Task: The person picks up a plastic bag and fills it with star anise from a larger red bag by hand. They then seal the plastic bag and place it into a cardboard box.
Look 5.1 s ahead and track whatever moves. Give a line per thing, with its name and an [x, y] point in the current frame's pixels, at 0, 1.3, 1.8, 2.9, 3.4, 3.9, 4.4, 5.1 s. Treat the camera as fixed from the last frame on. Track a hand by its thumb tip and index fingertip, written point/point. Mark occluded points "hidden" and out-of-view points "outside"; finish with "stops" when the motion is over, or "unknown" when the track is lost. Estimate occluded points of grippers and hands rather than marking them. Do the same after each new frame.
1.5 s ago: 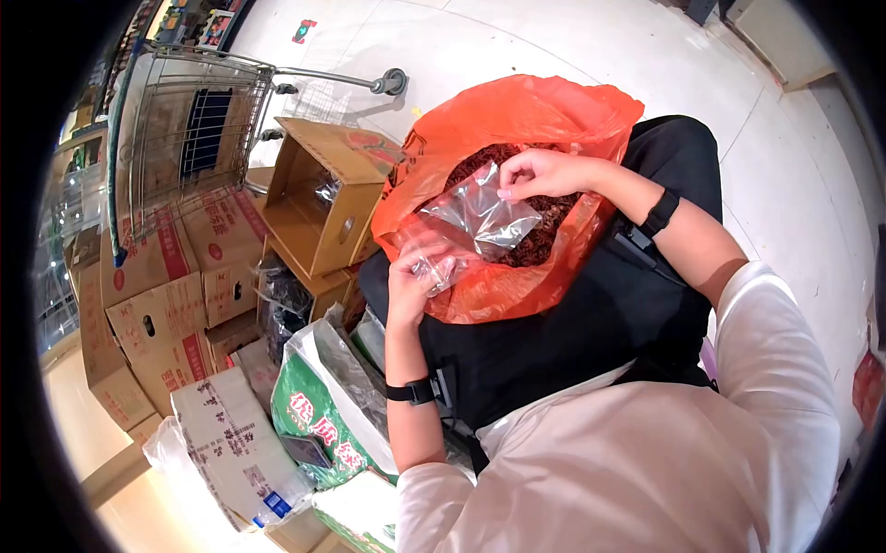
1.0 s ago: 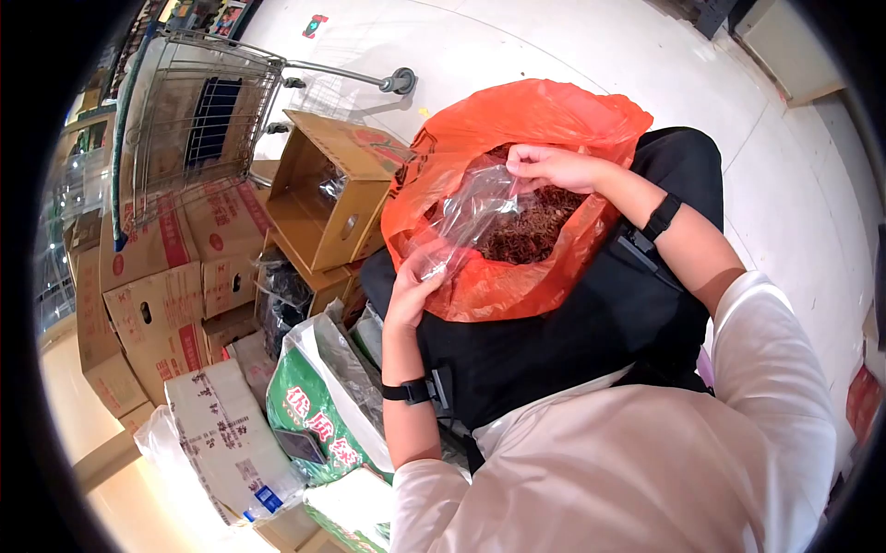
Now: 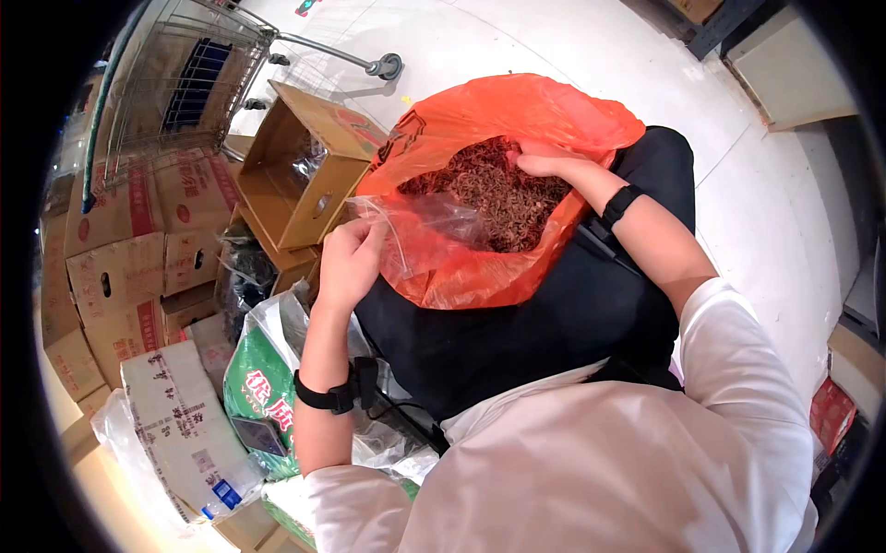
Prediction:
clear plastic zip bag: [422, 228] [428, 265] [432, 259] [439, 263] [438, 265] [436, 264] [429, 262] [444, 284]
large red plastic bag of star anise: [496, 191] [470, 187] [469, 187] [488, 172] [477, 179] [483, 175] [494, 171] [491, 193]
left hand: [384, 221]/[376, 239] [423, 272]/[421, 274] [429, 278]/[431, 268] [443, 296]/[437, 265] [436, 291]/[429, 261] [437, 292]/[433, 259] [426, 277]/[423, 250] [456, 331]/[431, 252]
right hand: [506, 151]/[499, 144] [410, 199]/[392, 171] [411, 187]/[405, 156] [441, 190]/[428, 157] [435, 201]/[427, 164] [438, 197]/[436, 159] [459, 188]/[452, 166] [471, 137]/[468, 138]

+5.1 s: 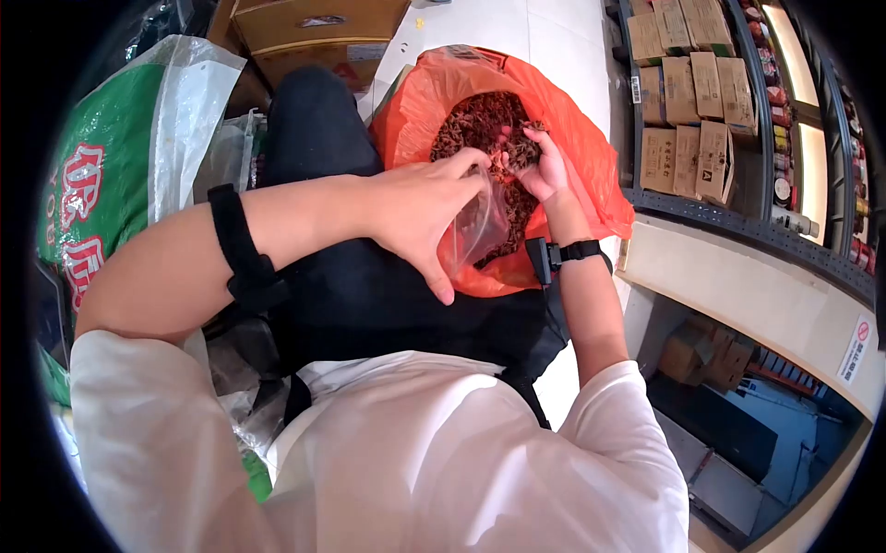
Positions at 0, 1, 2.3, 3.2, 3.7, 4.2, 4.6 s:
clear plastic zip bag: [473, 224] [498, 146] [557, 187] stops
handful of star anise: [522, 149] [541, 169] [602, 219] [586, 173] [577, 176] [603, 175] [555, 179]
left hand: [442, 276]/[484, 186] [484, 164]/[507, 91] [546, 205]/[588, 150] [546, 202]/[578, 151] [544, 204]/[573, 150] [551, 205]/[582, 138] [547, 203]/[579, 133]
right hand: [527, 126]/[517, 121] [557, 144]/[541, 137] [612, 190]/[591, 193] [574, 197]/[563, 167] [564, 200]/[562, 169] [596, 176]/[589, 156] [631, 168]/[597, 167]

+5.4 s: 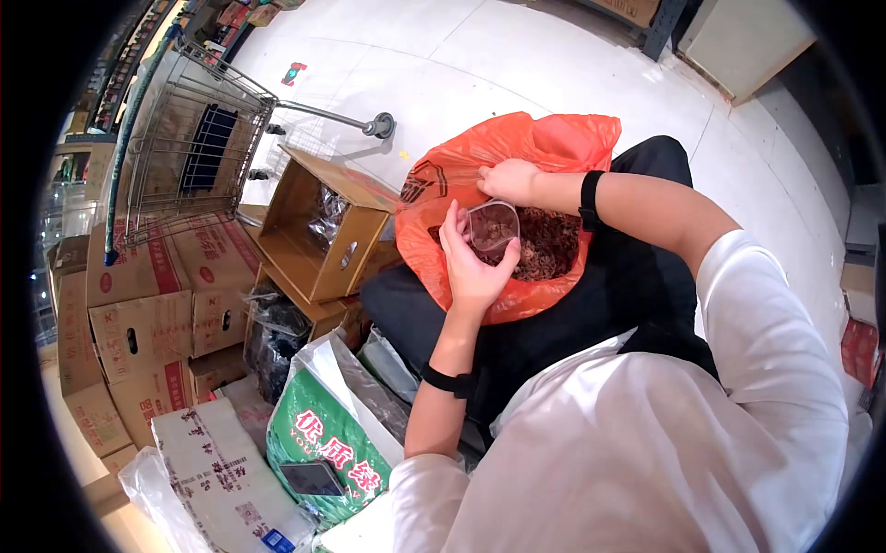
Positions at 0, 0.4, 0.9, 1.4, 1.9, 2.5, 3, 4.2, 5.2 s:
clear plastic zip bag: [491, 228] [490, 228] [452, 227] [433, 229] [451, 229] [466, 230] [479, 230] [513, 201] [525, 195]
left hand: [514, 238]/[451, 199] [512, 233]/[448, 196] [474, 232]/[414, 204] [459, 231]/[397, 203] [475, 235]/[414, 205] unknown
right hand: [497, 188]/[491, 181] [478, 187]/[476, 175] [534, 228]/[539, 216] [523, 259]/[525, 218] [534, 247]/[528, 223] [543, 262]/[533, 243] [563, 278]/[535, 250] [547, 170]/[538, 155] [525, 202]/[503, 174]

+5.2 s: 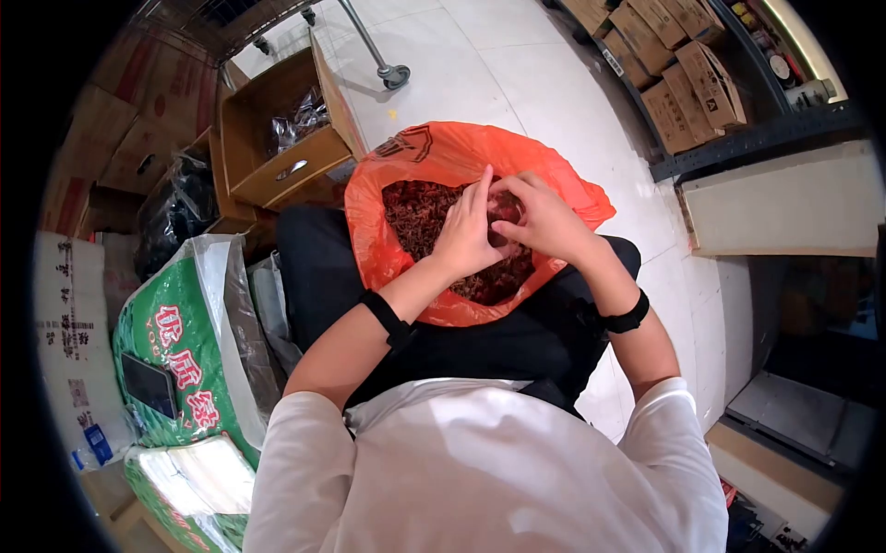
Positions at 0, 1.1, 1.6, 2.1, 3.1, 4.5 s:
clear plastic zip bag: [501, 218] [442, 184] [437, 191] [443, 203] [465, 218] [484, 223]
left hand: [512, 243]/[487, 164] [460, 205]/[422, 136] [456, 212]/[419, 141] [460, 224]/[428, 153] [475, 240]/[458, 167] [496, 241]/[470, 162]
right hand: [502, 225]/[499, 190] [478, 238]/[491, 233] [481, 276]/[492, 236] [486, 281]/[490, 240] [501, 292]/[488, 262] [494, 217]/[485, 183]

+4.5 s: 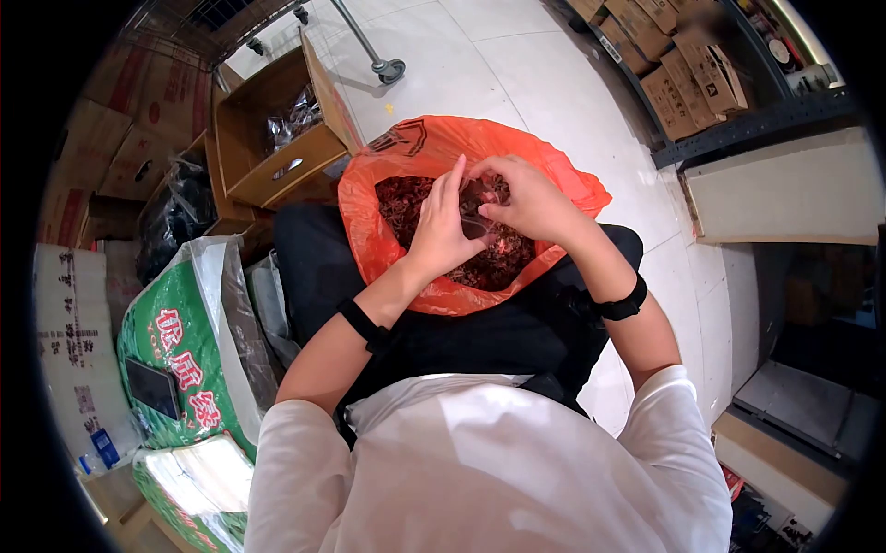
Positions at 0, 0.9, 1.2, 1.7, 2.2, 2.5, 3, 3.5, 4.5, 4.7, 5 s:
clear plastic zip bag: [478, 214] [476, 213] [485, 205] [495, 200] [492, 196] [493, 199] [495, 187] [495, 186] [494, 187] [493, 190] [462, 210]
left hand: [491, 232]/[460, 153] [485, 253]/[453, 157] [470, 235]/[446, 162] [453, 223]/[452, 209] [440, 220]/[435, 193] [442, 224]/[438, 201] [442, 228]/[438, 208] [444, 227]/[441, 207] [444, 229]/[440, 213] [442, 227]/[440, 210] [451, 216]/[440, 174]
right hand: [487, 208]/[477, 173] [494, 194]/[492, 188] [515, 177]/[516, 178] [538, 186]/[529, 178] [524, 181]/[533, 163] [515, 187]/[529, 188] [524, 176]/[535, 184] [524, 170]/[532, 170] [516, 169]/[523, 175] [513, 173]/[521, 177] [477, 206]/[481, 201]

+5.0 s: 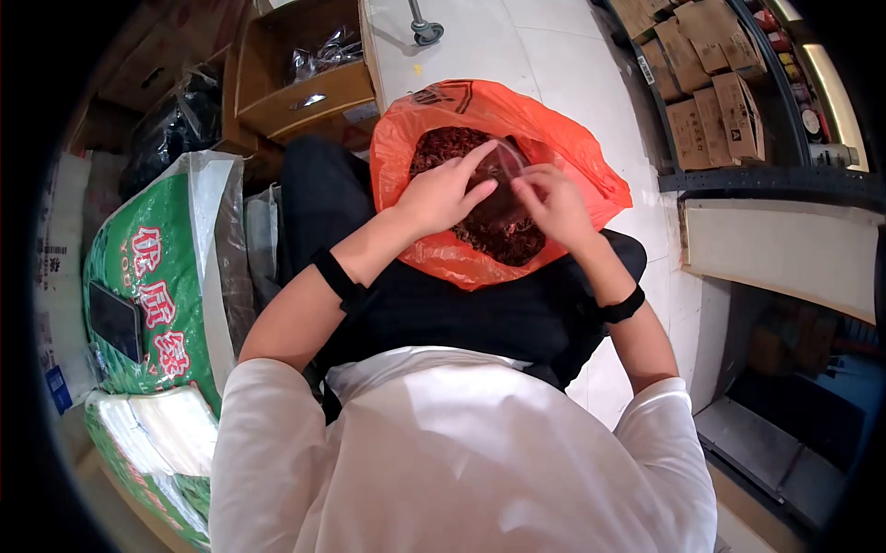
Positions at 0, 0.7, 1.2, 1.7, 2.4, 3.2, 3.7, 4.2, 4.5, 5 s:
clear plastic zip bag: [501, 182] [472, 186] [444, 173] [447, 176] [474, 189] [532, 206] [532, 204] [536, 201] [538, 203] [531, 198]
left hand: [490, 185]/[488, 140] [454, 168]/[462, 121] [430, 158]/[441, 100] [430, 169]/[445, 112] [463, 176]/[474, 122] [530, 184]/[535, 145] [525, 188]/[533, 146] [527, 186]/[534, 151] [527, 183]/[540, 152] [528, 178]/[529, 156]
right hand: [517, 182]/[520, 178] [518, 180]/[520, 178] [497, 177]/[506, 150] [497, 194]/[502, 186] [497, 222]/[498, 228] [550, 166]/[549, 185] [542, 167]/[546, 176] [548, 180]/[543, 161] [553, 181]/[559, 171] [551, 190]/[556, 184]

